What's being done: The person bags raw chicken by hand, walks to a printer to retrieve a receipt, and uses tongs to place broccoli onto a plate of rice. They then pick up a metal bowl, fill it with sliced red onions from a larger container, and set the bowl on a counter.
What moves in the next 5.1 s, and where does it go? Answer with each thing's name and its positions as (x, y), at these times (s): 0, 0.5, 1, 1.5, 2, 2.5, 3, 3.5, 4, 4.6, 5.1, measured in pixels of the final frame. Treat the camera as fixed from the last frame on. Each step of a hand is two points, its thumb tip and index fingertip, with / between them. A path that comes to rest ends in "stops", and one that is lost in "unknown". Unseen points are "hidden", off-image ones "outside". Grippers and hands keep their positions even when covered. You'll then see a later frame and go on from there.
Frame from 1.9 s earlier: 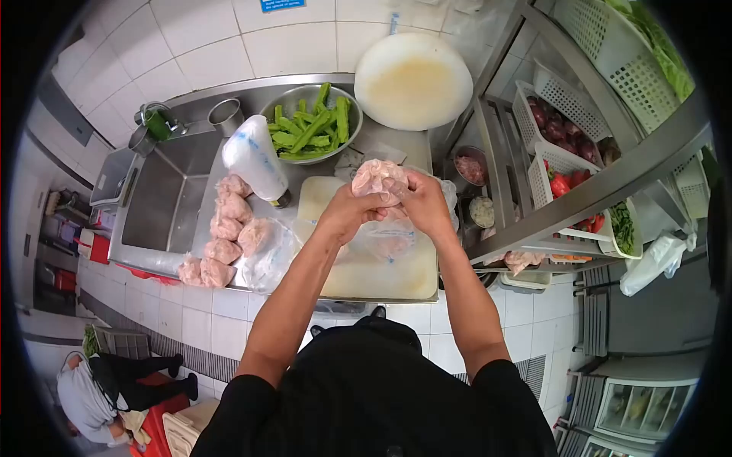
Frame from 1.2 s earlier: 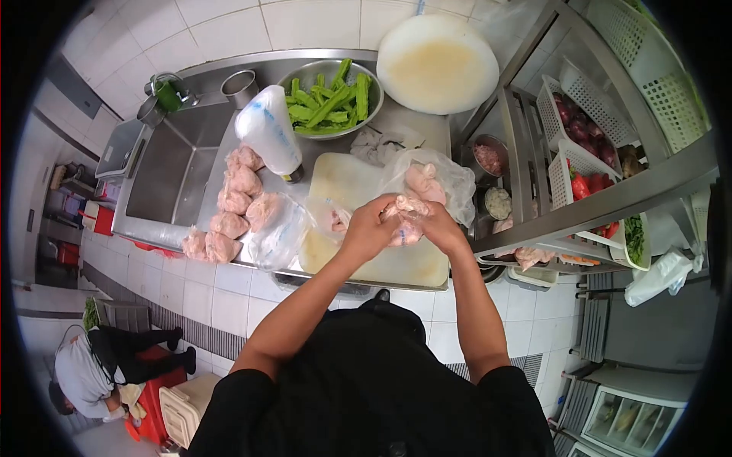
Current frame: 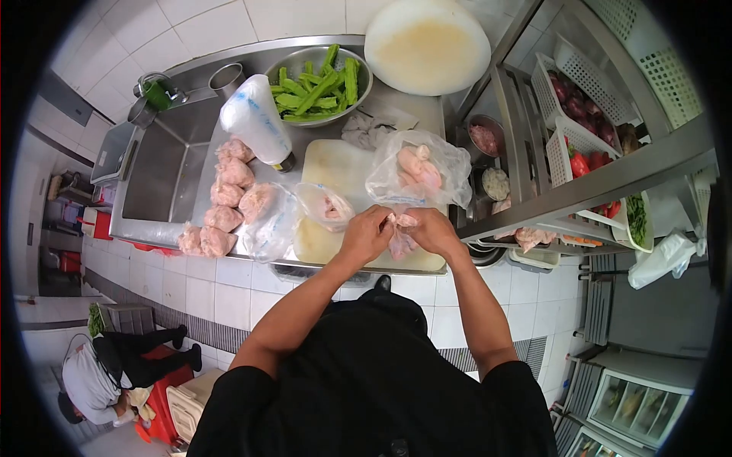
small clear plastic wrapper bag: (400, 233) (400, 232) (410, 203) (386, 196) (378, 196) (360, 184) (358, 173) (358, 174) (356, 178) (364, 170) (348, 167)
left hand: (390, 222)/(391, 215) (377, 225)/(379, 227) (406, 224)/(406, 218) (388, 205)/(392, 214) (383, 206)/(381, 227) (355, 175)/(359, 193) (354, 173)/(345, 172) (351, 167)/(351, 168) (353, 173)/(353, 175) (362, 171)/(359, 172) (344, 156)/(346, 164)
right hand: (404, 227)/(407, 225) (411, 222)/(410, 217) (416, 198)/(411, 196) (395, 206)/(394, 190) (384, 206)/(387, 185) (367, 197)/(366, 183) (368, 167)/(365, 163) (358, 169)/(361, 161) (361, 169)/(361, 169) (354, 179)/(359, 175) (347, 180)/(353, 177)

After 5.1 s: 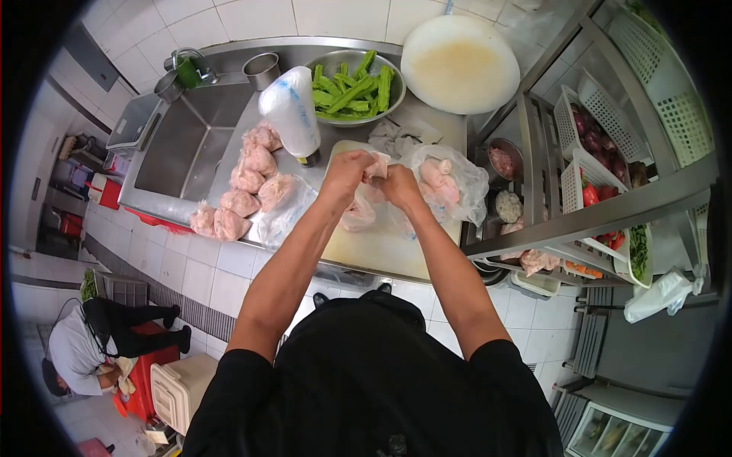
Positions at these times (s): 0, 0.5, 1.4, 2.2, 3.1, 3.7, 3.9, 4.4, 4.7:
small clear plastic wrapper bag: (376, 169) (373, 161) (365, 147) (267, 289) hidden hidden hidden hidden hidden
small clear bag of chicken pieces: (358, 213) (358, 213) (358, 213) (358, 213) (348, 220) (354, 226) (366, 236) (361, 238) (363, 233)
left hand: (376, 158)/(376, 166) (368, 149)/(368, 155) (348, 134)/(351, 136) (246, 286)/(249, 283) (326, 236)/(336, 224) (336, 240)/(337, 217) (348, 252)/(350, 229) (344, 257)/(345, 229) (339, 239)/(343, 214)
right hand: (373, 182)/(378, 180) (369, 181)/(373, 177) (378, 173)/(382, 172) (374, 168)/(376, 164) (369, 223)/(364, 217) (361, 235)/(359, 225) (385, 252)/(381, 242) (376, 252)/(373, 248) (383, 197)/(386, 190)

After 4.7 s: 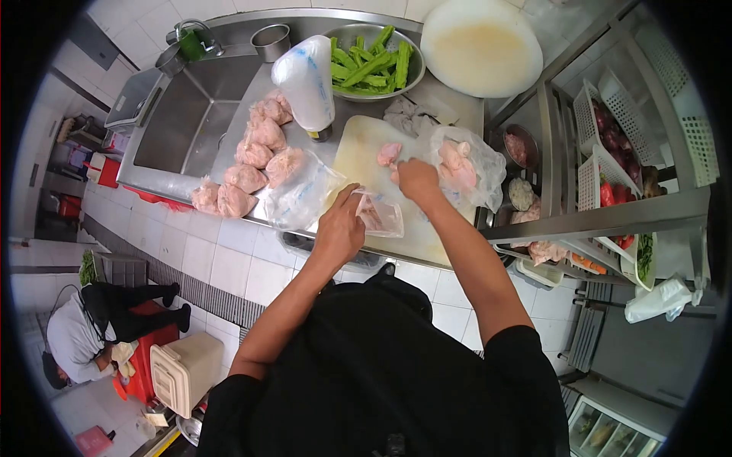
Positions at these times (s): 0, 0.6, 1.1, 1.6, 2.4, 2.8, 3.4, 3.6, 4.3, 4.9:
small clear bag of chicken pieces: (379, 214) (377, 210) (372, 208) (369, 209) (369, 200) (379, 185) (385, 192) stops
raw chicken piece: (396, 174) (389, 192) hidden hidden hidden hidden hidden hidden hidden hidden
empty clear plastic bag with blue print: (300, 195) (300, 195) (300, 195) (300, 195) (300, 195) (300, 195) (293, 203) (294, 188) (376, 101) (286, 242)
left hand: (356, 220)/(361, 194) (353, 218)/(354, 185) (351, 218)/(347, 182) (346, 223)/(346, 184) (362, 213)/(355, 176) (358, 189)/(359, 160) (298, 220)/(296, 203) (282, 206)/(284, 196) (354, 120)/(357, 111) (320, 262)/(307, 245)
right hand: (400, 177)/(403, 170) (402, 193)/(399, 192) (387, 159)/(380, 142) (391, 165)/(393, 161) (371, 211)/(380, 201) (384, 184)/(391, 166) (397, 178)/(398, 180) (392, 181)/(397, 182) (401, 200)/(401, 196) (391, 186)/(389, 188)

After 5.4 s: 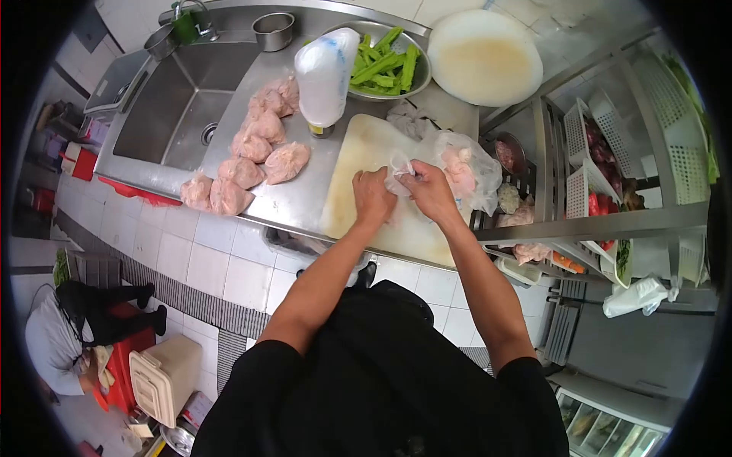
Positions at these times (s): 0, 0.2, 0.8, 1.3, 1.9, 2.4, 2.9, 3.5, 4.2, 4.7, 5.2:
small clear bag of chicken pieces: (398, 181) (409, 188) (406, 188) (404, 204) (424, 175) (370, 204) (374, 208) (376, 211) (368, 211) (407, 192) (499, 158)
left hand: (394, 192)/(385, 168) (399, 202)/(399, 183) (400, 202)/(401, 188) (401, 201)/(405, 195) (410, 156)/(408, 160) (371, 186)/(369, 187) (371, 232)/(377, 212) (375, 232)/(379, 216) (362, 205)/(353, 186) (405, 211)/(404, 197) (447, 179)/(440, 158)
right hand: (399, 175)/(397, 176) (416, 178)/(417, 183) (409, 183)/(411, 185) (414, 204)/(414, 194) (391, 177)/(386, 174) (379, 190)/(374, 194) (382, 200)/(387, 197) (379, 209)/(377, 201) (374, 201)/(371, 201) (409, 199)/(406, 187) (495, 160)/(502, 158)

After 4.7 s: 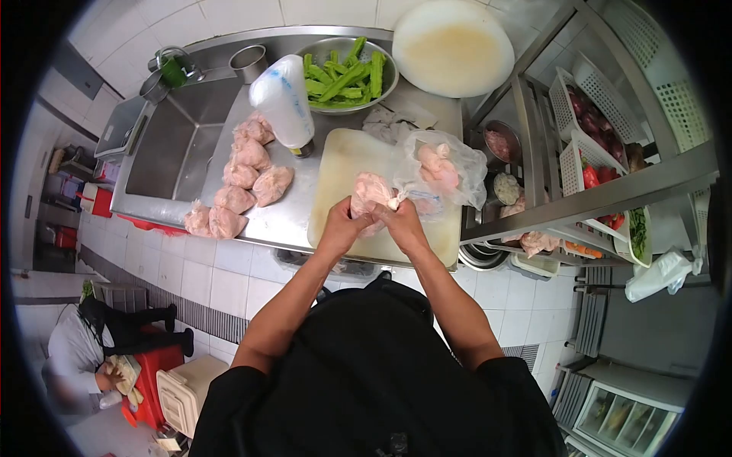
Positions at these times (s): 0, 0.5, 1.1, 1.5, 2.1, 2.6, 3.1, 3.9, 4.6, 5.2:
small clear bag of chicken pieces: (372, 198) (471, 147) hidden hidden hidden hidden hidden hidden hidden hidden
roll of plastic bags on a dark bottle: (284, 103) (284, 103) (284, 103) (284, 103) (284, 103) (284, 103) (284, 103) (284, 103) (300, 104) (236, 117)
large clear bag of raw chicken: (443, 167) (433, 162) (425, 170) stops
left hand: (374, 216)/(373, 203) (420, 179)/(412, 158) (215, 241)/(210, 230) (204, 240)/(197, 226) (270, 215)/(261, 191) (250, 161)/(244, 150) (269, 124)/(265, 120) (275, 216)/(260, 200) (307, 134)/(279, 107) (251, 133)/(239, 123)
right hand: (371, 205)/(370, 193) (466, 149)/(475, 146) (458, 183)/(464, 173) (461, 198)/(463, 192) (451, 205)/(452, 200) (464, 209)/(463, 204) (477, 223)/(476, 220) (416, 202)/(414, 196) (416, 272)/(416, 268) (424, 240)/(428, 234)

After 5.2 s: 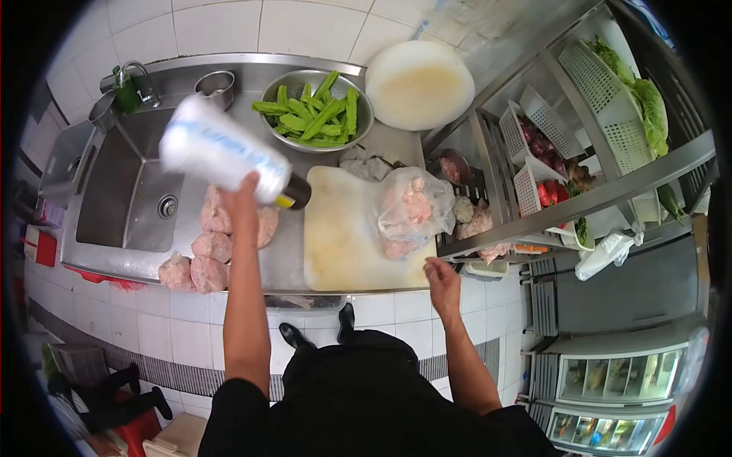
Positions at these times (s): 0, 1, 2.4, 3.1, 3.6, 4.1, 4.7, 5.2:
roll of plastic bags on a dark bottle: (232, 154) outside (549, 437) (568, 442) outside outside outside outside
left hand: (254, 174)/(233, 162) outside (554, 432)/(547, 436) (571, 438)/(566, 442) outside outside outside outside
right hand: (427, 267)/(428, 261) (468, 151)/(467, 135) (417, 435)/(413, 433) outside outside outside outside outside

